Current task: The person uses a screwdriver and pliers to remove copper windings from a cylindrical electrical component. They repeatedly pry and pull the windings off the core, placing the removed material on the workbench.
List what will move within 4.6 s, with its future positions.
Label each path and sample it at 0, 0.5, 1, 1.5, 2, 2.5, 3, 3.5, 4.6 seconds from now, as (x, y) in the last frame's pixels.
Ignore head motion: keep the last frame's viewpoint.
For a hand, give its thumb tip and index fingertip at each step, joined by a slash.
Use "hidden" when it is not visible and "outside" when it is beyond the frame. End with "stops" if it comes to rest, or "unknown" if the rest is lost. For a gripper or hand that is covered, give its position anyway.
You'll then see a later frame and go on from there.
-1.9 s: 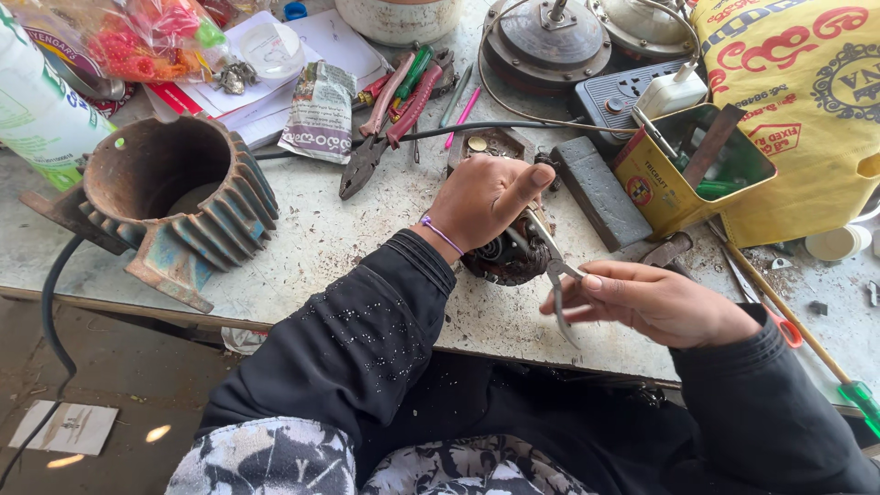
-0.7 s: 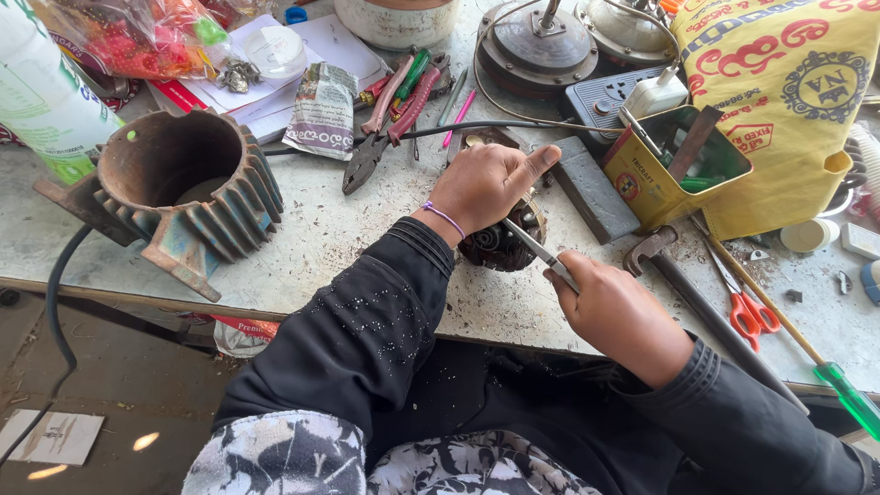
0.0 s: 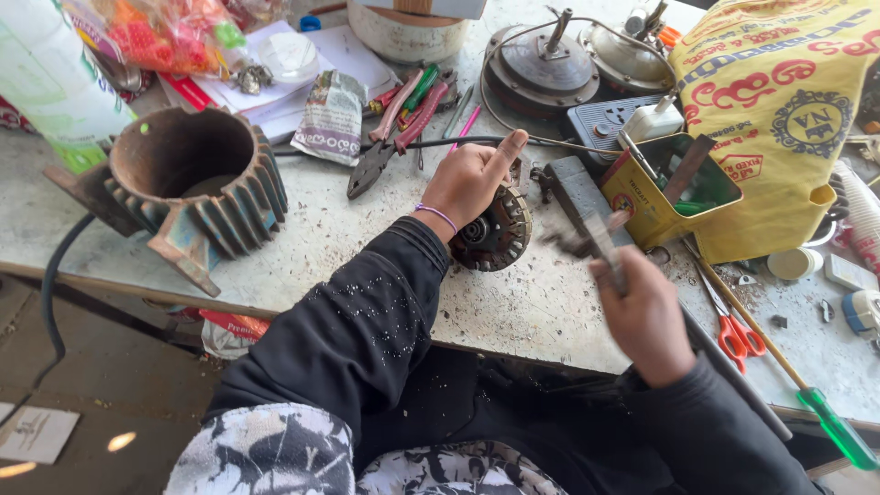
round motor stator with shaft and copper windings: (490, 227) (495, 227) (496, 232) (513, 241) (500, 240) (497, 241) (501, 239) (528, 237) (538, 244)
silver needle-nose pliers: (601, 239) (569, 192) (576, 190) (585, 185) (582, 181) (669, 163) (665, 170) stops
tangled clump of copper winding: (577, 242) (543, 197) (553, 181) (543, 179) stops
left hand: (522, 137)/(478, 188) (529, 148)/(490, 197) (520, 156)/(499, 204) (545, 183)/(538, 200) (543, 181)/(534, 178) (542, 186)/(533, 185) (540, 236)/(528, 214) (552, 203)/(537, 200) (560, 228)/(558, 216)
right hand: (590, 268)/(605, 271) (581, 218)/(587, 203) (597, 223)/(591, 180) (611, 221)/(592, 172) (617, 211)/(592, 171) (655, 194)/(712, 158) (648, 200)/(697, 158) (650, 198)/(697, 160) (647, 201)/(691, 163)

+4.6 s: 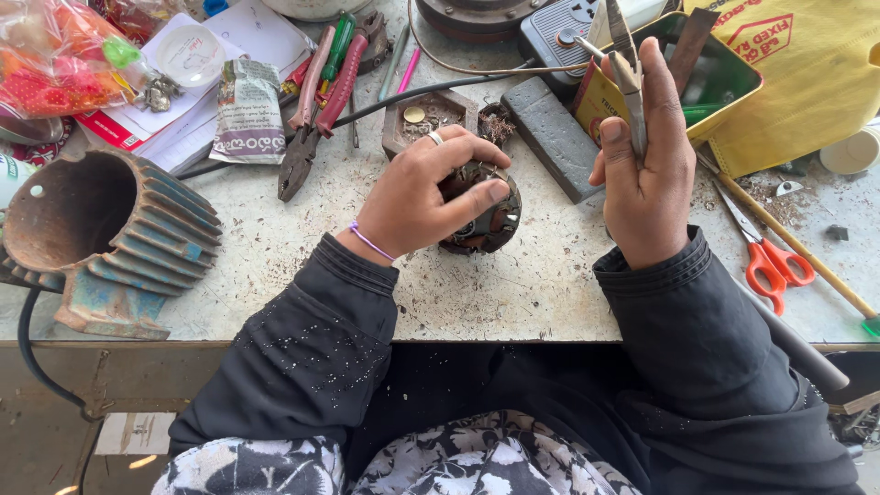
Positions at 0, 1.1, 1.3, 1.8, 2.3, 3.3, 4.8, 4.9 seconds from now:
round motor stator with shaft and copper windings: (477, 209) (466, 211) (461, 207) (455, 202) (457, 202) (469, 207) (462, 214) (464, 213)
silver needle-nose pliers: (628, 80) (628, 83) (629, 107) (552, 254) (551, 268) (539, 269) (545, 261) (544, 263)
left hand: (497, 185)/(498, 168) (511, 179)/(485, 169) (501, 164)/(475, 161) (490, 146)/(471, 161) (495, 150)/(472, 156) (513, 160)/(481, 156) (495, 157)/(490, 163) (498, 154)/(493, 163)
right hand: (611, 122)/(658, 57) (609, 128)/(652, 64) (607, 151)/(650, 85) (571, 288)/(578, 225) (561, 302)/(572, 242) (553, 294)/(555, 242) (566, 298)/(549, 292) (560, 301)/(545, 288)

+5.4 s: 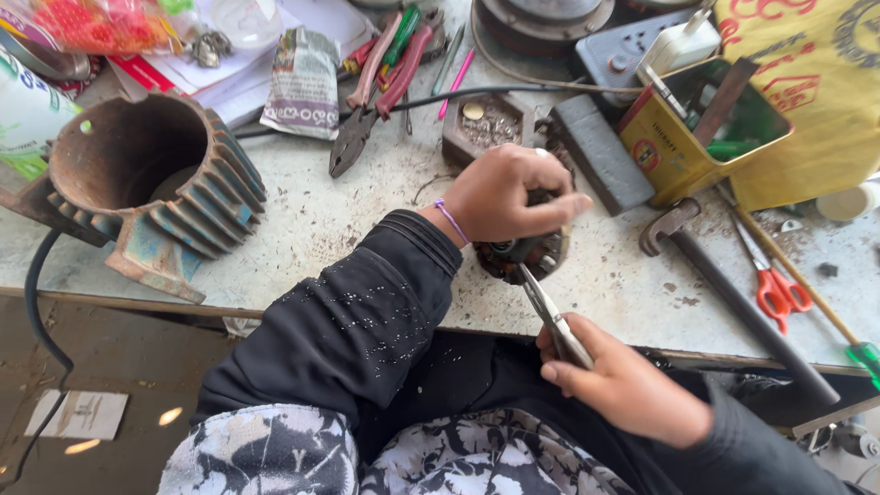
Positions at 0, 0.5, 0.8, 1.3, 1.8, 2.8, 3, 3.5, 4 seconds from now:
round motor stator with shaft and copper windings: (524, 239) (527, 269) (527, 281) (527, 278) (526, 276) (519, 221) stops
silver needle-nose pliers: (553, 319) (541, 349) (526, 358) (518, 360) (513, 354) (592, 262) (598, 254) (602, 268) (601, 272)
left hand: (581, 205)/(560, 206) (598, 255)/(562, 248) (593, 260)/(562, 256) (571, 258)/(562, 250) (561, 249)/(561, 245) (572, 205)/(528, 188) (574, 198)/(531, 183) (577, 197)/(536, 182) (575, 198)/(535, 176)
right hand: (546, 370)/(542, 351) (524, 390)/(519, 360) (510, 393)/(505, 383) (517, 419)/(509, 401) (514, 430)/(508, 401) (616, 271)/(626, 252) (625, 252)/(631, 236) (631, 306)/(626, 267) (608, 299)/(629, 285)

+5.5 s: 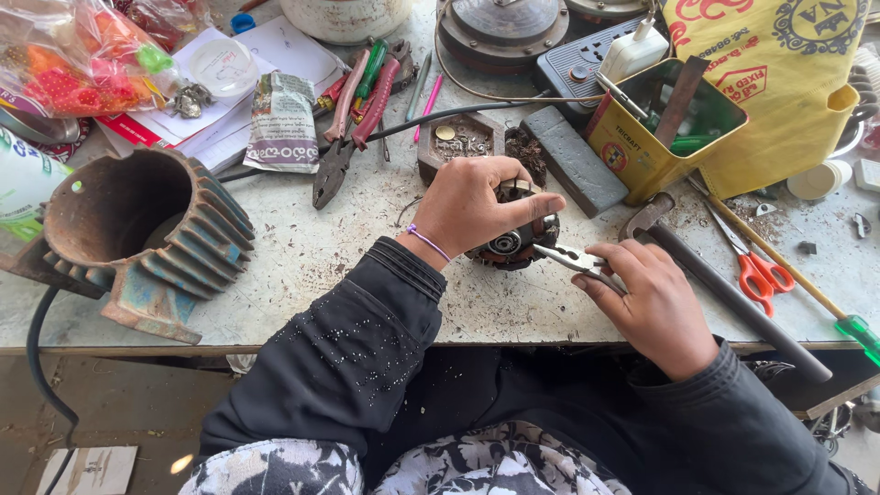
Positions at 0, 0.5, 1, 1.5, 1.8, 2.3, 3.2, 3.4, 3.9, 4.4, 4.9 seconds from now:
round motor stator with shaft and copper windings: (512, 228) (501, 224) (489, 213) (486, 208) (490, 218) (479, 191) (466, 194) (463, 196) (450, 199) (461, 195) (481, 200)
silver needle-nose pliers: (580, 261) (576, 246) (569, 206) (565, 196) (563, 228) (548, 202) (536, 227) (533, 237) (557, 207) (540, 235) (543, 240)
left hand: (563, 213)/(525, 191) (549, 196)/(505, 191) (525, 155)/(504, 185) (522, 153)/(502, 175) (527, 182)/(500, 187) (510, 149)/(481, 153) (494, 155)/(469, 163) (476, 150)/(459, 169) (453, 119)/(447, 175) (464, 114)/(457, 167) (489, 133)/(470, 175)
right hand: (578, 284)/(592, 253) (597, 250)/(610, 234) (583, 168)/(606, 181) (586, 160)/(595, 149) (602, 210)/(604, 190) (576, 198)/(590, 178) (566, 263)/(573, 245) (574, 274)/(576, 255) (587, 235)/(549, 227) (572, 252)/(533, 253) (575, 266)/(539, 271)

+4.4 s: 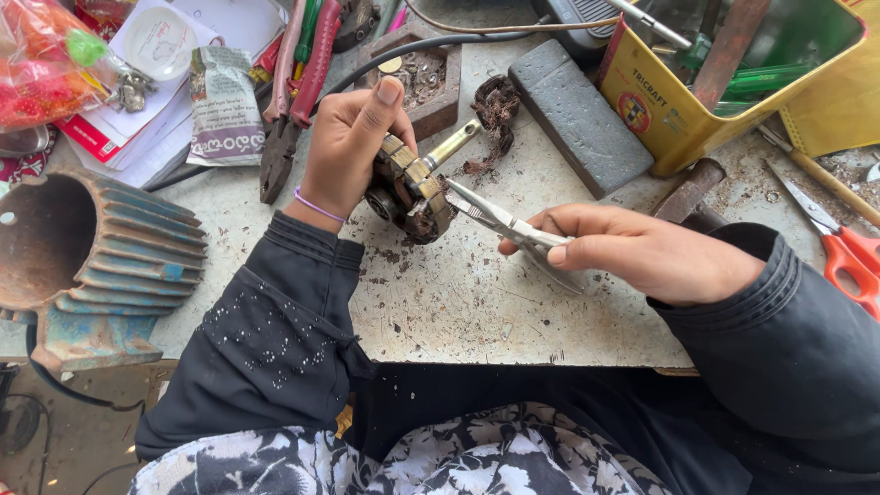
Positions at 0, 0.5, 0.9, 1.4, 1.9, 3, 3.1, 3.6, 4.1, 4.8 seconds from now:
round motor stator with shaft and copper windings: (410, 188) (426, 199) (429, 198) (416, 183) (417, 184) (450, 213) (449, 208) (452, 200) (448, 206) (443, 201)
silver needle-nose pliers: (517, 231) (512, 242) (513, 230) (524, 210) (528, 227) (524, 256) (528, 251) (522, 232) (518, 230) (520, 219)
left hand: (391, 86)/(410, 147) (419, 114)/(420, 161) (427, 113)/(421, 156) (394, 78)/(409, 137) (400, 79)/(414, 136) (494, 179)/(444, 181) (502, 188)/(448, 180) (511, 184)/(440, 174) (482, 179)/(437, 176) (489, 177)/(432, 177)
right hand: (552, 258)/(513, 250) (549, 280)/(509, 280) (536, 288)/(530, 280) (573, 249)/(528, 225) (574, 261)/(530, 248) (543, 287)/(532, 255) (535, 280)/(539, 249) (547, 247)/(558, 229) (533, 211)/(558, 209) (535, 207)/(554, 203)

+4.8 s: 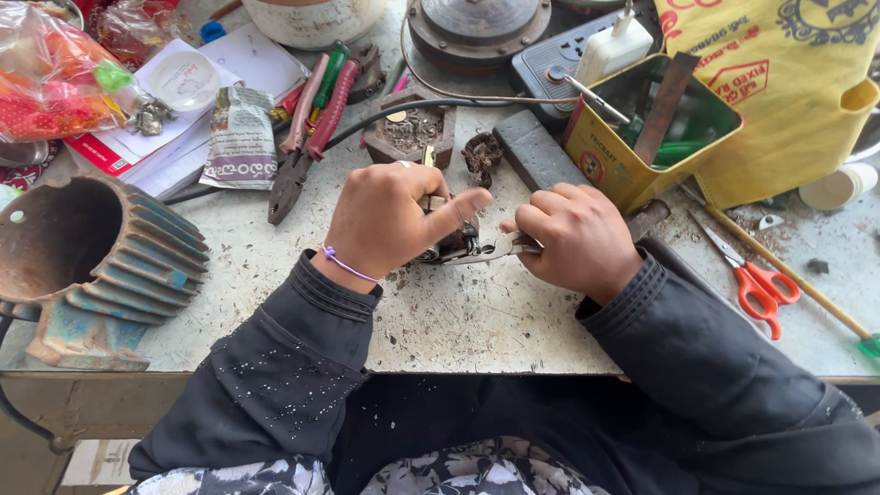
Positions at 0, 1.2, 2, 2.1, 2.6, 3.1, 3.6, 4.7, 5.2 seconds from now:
round motor stator with shaft and copper windings: (443, 224) (436, 245) (429, 262) (427, 268) (419, 276) (404, 237) (399, 235) stops
silver needle-nose pliers: (502, 247) (505, 266) (460, 338) (458, 343) (444, 345) (469, 289) (455, 276) (451, 278) (464, 280)
small scrap of copper winding: hidden hidden hidden hidden hidden (416, 285) (422, 294) (421, 303) (421, 303)
left hand: (485, 204)/(432, 205) (481, 191)/(439, 211) (488, 241)/(463, 236) (488, 251)/(471, 239) (480, 235)/(436, 238) (451, 173)/(419, 186) (444, 172)/(409, 187) stops
right hand: (515, 238)/(531, 234) (516, 272)/(544, 252) (514, 366)/(486, 371) (510, 361)/(466, 367) (476, 378)/(467, 413) (480, 313)/(500, 290) (497, 274)/(484, 252) (473, 291)/(488, 269) (487, 296)/(511, 282)

